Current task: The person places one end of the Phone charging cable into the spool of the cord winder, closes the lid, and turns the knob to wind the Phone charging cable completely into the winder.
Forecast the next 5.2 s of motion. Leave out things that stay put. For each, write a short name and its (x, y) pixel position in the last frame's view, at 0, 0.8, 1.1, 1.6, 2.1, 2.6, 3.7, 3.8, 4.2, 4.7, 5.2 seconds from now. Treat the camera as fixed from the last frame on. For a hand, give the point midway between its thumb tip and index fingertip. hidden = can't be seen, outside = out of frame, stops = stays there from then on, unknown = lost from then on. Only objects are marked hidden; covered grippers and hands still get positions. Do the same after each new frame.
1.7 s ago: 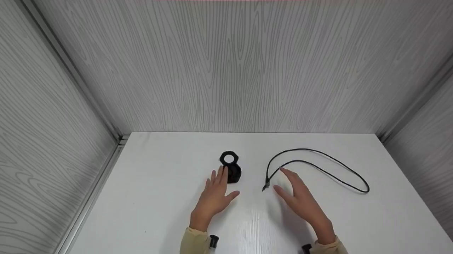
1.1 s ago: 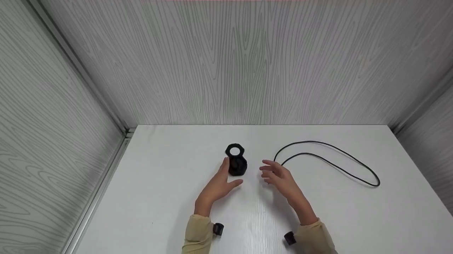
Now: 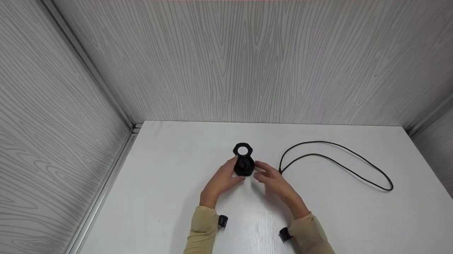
black cord winder with hinged lid: (244, 164) (251, 181) (256, 189) (264, 199) (267, 197) (266, 199) (261, 196) stops
left hand: (238, 162) (247, 181) (249, 189) (255, 193) (261, 196) (261, 196) (252, 196) stops
right hand: (252, 165) (251, 180) (251, 193) (258, 199) (260, 201) (258, 198) (260, 193) stops

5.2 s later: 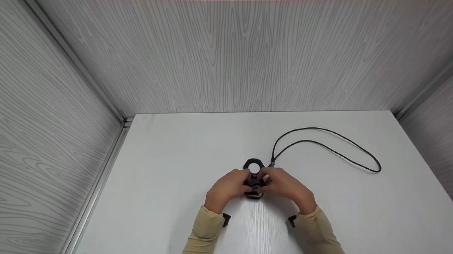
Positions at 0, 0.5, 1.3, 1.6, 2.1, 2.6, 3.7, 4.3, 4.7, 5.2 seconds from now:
black phone charging cable: (380, 170) (380, 170) (380, 170) (385, 170) (392, 170) (391, 161) (379, 174) (370, 187) (364, 194) (355, 196)
left hand: (247, 184) (247, 183) (244, 175) (245, 176) (246, 174) (245, 172) (257, 164) (241, 159) (236, 159) (247, 166)
right hand: (255, 182) (258, 180) (280, 151) (281, 159) (281, 165) (281, 156) (268, 167) (273, 168) (276, 168) (269, 171)

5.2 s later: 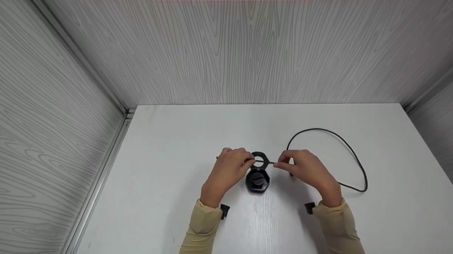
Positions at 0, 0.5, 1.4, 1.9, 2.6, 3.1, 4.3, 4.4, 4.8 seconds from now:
black phone charging cable: (363, 190) (353, 198) (345, 198) (342, 196) (332, 199) (332, 198) (329, 187) stops
left hand: (251, 158) (243, 166) (242, 174) (244, 174) (238, 171) (244, 175) (243, 174) (243, 174) (245, 171)
right hand: (273, 164) (273, 174) (268, 172) (264, 173) (260, 172) (261, 177) stops

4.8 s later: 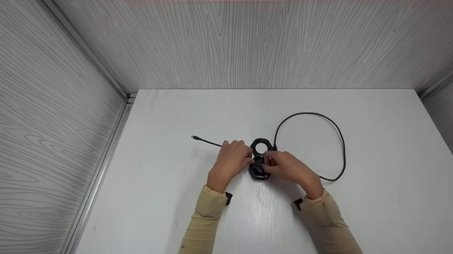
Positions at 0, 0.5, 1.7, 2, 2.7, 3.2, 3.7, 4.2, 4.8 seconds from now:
left hand: (249, 158) (248, 160) (245, 163) (245, 164) (245, 166) (246, 167) (245, 167) (255, 163) (260, 168)
right hand: (263, 164) (263, 163) (256, 162) (256, 162) (257, 161) (268, 163) (269, 164) stops

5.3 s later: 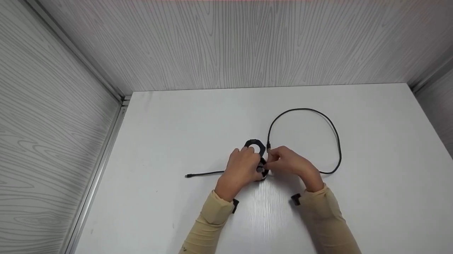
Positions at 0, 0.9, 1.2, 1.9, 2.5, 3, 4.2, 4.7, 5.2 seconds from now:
left hand: (254, 168) (255, 168) (255, 166) (255, 166) (256, 166) (255, 166) (238, 161) (242, 165) (240, 166)

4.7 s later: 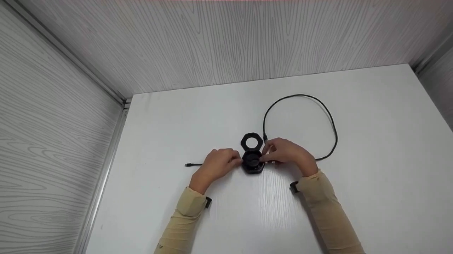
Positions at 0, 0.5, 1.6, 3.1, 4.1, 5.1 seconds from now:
left hand: (239, 158) (237, 159) (235, 159) (240, 131) (243, 130) (248, 154)
right hand: (260, 154) (259, 155) (255, 154) (249, 158) (252, 151) (252, 148)

